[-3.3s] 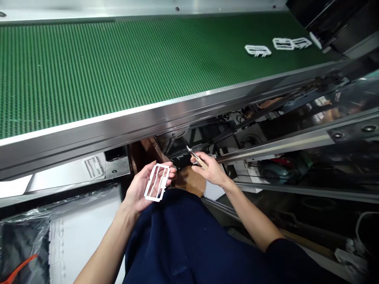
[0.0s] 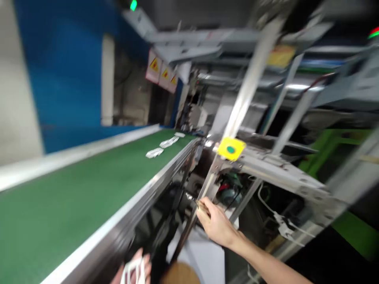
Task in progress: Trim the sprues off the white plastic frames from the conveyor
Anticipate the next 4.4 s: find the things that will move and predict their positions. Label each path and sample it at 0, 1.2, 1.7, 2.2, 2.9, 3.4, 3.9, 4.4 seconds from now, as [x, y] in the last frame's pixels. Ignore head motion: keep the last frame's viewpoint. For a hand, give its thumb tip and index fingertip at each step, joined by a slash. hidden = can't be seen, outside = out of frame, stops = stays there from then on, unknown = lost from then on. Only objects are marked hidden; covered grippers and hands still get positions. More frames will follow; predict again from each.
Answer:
cutting pliers with tan handles: [200, 205] outside outside outside outside outside outside outside
right hand: [198, 211]/[198, 211] outside outside outside outside outside outside outside

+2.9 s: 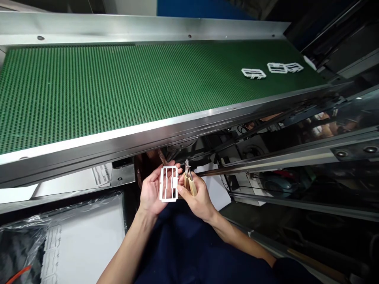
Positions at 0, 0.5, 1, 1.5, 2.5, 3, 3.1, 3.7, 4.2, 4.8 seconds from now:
cutting pliers with tan handles: [189, 177] [189, 176] [189, 177] [193, 173] [270, 46] [239, 48] [274, 11] [194, 158] [181, 174] [192, 164]
white plastic frame: [169, 184] [170, 183] [169, 184] [172, 180] [160, 187] [153, 191] [150, 191] [146, 196] [155, 188] [158, 202]
white plastic frame: [253, 73] [253, 73] [253, 73] [253, 73] [253, 73] [251, 76] [248, 56] [190, 183] [174, 188] [169, 178]
left hand: [163, 169]/[174, 163] [164, 168]/[174, 162] [164, 169]/[174, 163] [163, 174]/[165, 174] unknown
right hand: [179, 187]/[181, 182] [180, 188]/[181, 183] [180, 187]/[182, 183] [181, 183]/[184, 181] [265, 66]/[263, 61] [247, 61]/[250, 49] [257, 38]/[260, 25] [187, 171]/[188, 166] [174, 188]/[175, 180] [182, 181]/[181, 171]

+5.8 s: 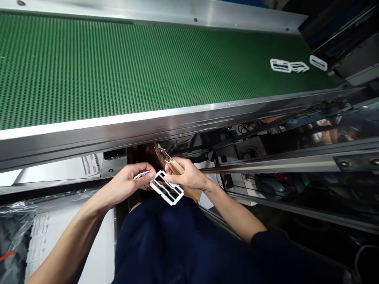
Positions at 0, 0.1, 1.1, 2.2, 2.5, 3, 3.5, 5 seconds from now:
cutting pliers with tan handles: [171, 162] [170, 162] [164, 191] [160, 198] [172, 172] [155, 170] [159, 171] [176, 167]
white plastic frame: [142, 175] [142, 176] [124, 222] [126, 218] [136, 212] [145, 213] [146, 208] [145, 193]
white plastic frame: [167, 188] [167, 189] [145, 223] [149, 230] [149, 220] [142, 208] [140, 204] [163, 180]
left hand: [158, 175]/[156, 180] [159, 175]/[156, 181] [137, 212]/[139, 212] [145, 209]/[142, 217] [152, 210]/[149, 201] [148, 184]/[157, 186] [142, 182]/[152, 180] [144, 167]/[151, 168]
right hand: [165, 182]/[168, 173] [165, 183]/[167, 172] [170, 198]/[165, 188] [176, 190]/[174, 191] [176, 179]/[178, 177] [150, 181]/[152, 174] [156, 179]/[156, 176] [169, 182]/[167, 180]

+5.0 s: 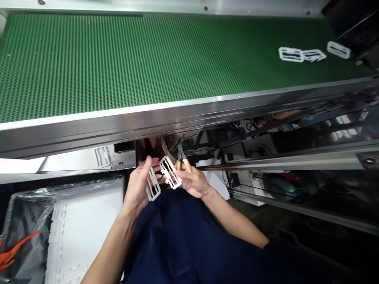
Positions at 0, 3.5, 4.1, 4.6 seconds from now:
cutting pliers with tan handles: [182, 160] hidden [93, 176] [69, 164]
white plastic frame: [152, 184] outside outside outside
white plastic frame: [170, 172] hidden [12, 233] outside
left hand: [152, 159]/[158, 160] outside [4, 227]/outside [73, 271]/[71, 283]
right hand: [176, 174]/[174, 172] [127, 174]/[118, 167] [102, 180]/[97, 166] [80, 170]/[65, 154]

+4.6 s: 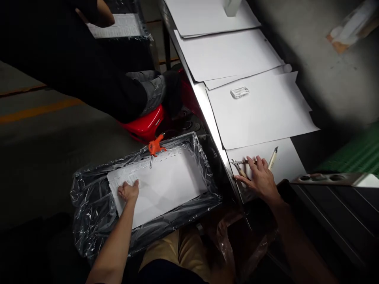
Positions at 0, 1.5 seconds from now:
white plastic frame: [127, 188] [199, 220]
left hand: [137, 181]/[128, 182] [205, 204]/[202, 209]
right hand: [236, 176]/[247, 158] [217, 204]/[223, 203]

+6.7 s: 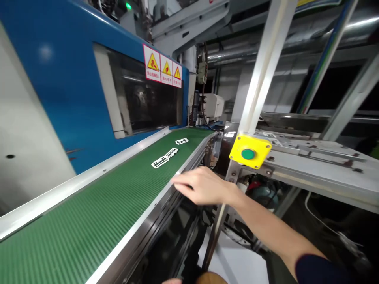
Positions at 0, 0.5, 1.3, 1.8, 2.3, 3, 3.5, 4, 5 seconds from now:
white plastic frame: [160, 162] [119, 280] hidden hidden hidden hidden hidden hidden hidden

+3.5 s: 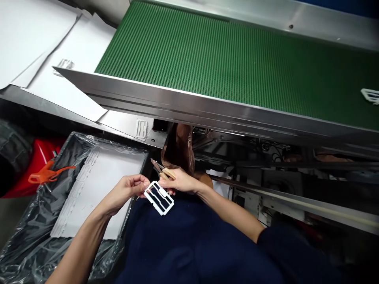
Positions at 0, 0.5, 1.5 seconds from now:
cutting pliers with tan handles: [163, 171] [163, 169] [175, 183]
white plastic frame: [159, 197] [158, 198] [152, 206]
left hand: [152, 185]/[149, 189] [151, 185]/[147, 189] [148, 191]/[148, 197]
right hand: [158, 184]/[164, 184] [158, 180]/[161, 183] [181, 192]/[172, 179]

